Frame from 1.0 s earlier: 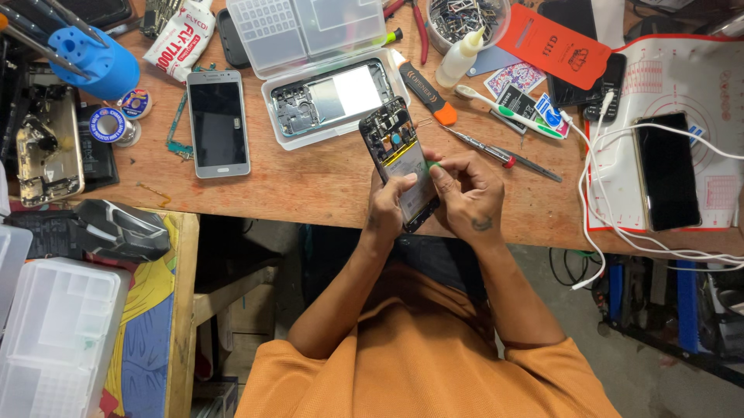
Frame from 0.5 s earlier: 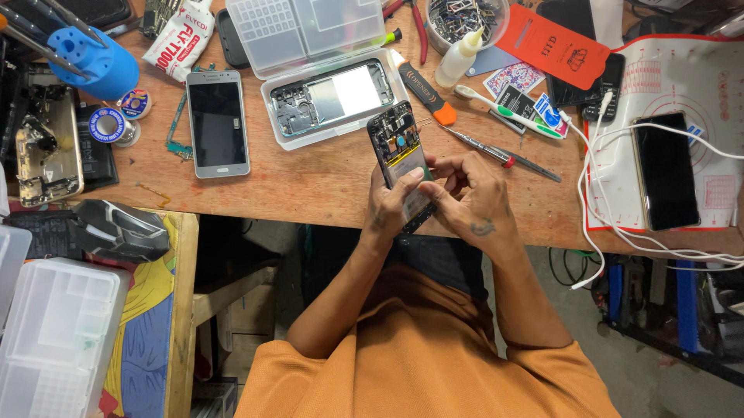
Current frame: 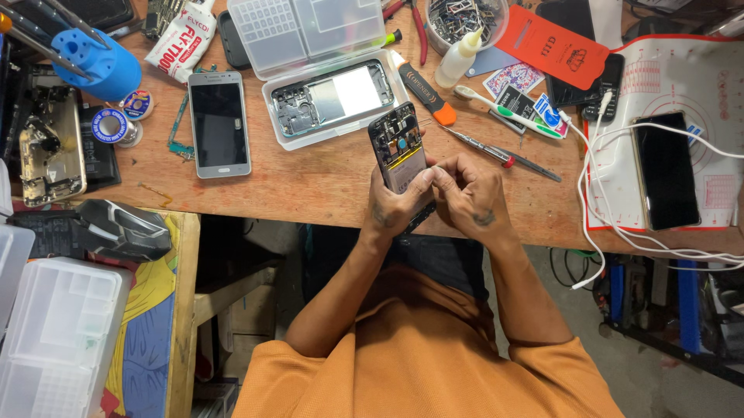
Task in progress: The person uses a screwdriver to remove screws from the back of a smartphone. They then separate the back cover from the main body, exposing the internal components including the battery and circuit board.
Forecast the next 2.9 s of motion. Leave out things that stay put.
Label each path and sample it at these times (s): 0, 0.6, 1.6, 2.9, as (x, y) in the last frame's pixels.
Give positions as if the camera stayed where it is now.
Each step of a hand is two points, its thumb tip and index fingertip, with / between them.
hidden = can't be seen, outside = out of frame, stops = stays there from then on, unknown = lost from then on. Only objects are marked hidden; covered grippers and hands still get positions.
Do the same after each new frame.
left hand: (431, 173)/(423, 136) (427, 176)/(424, 137) (436, 182)/(429, 143) (440, 191)/(435, 150)
right hand: (434, 170)/(435, 179) (436, 174)/(435, 180) (431, 186)/(436, 184) (440, 188)/(458, 197)

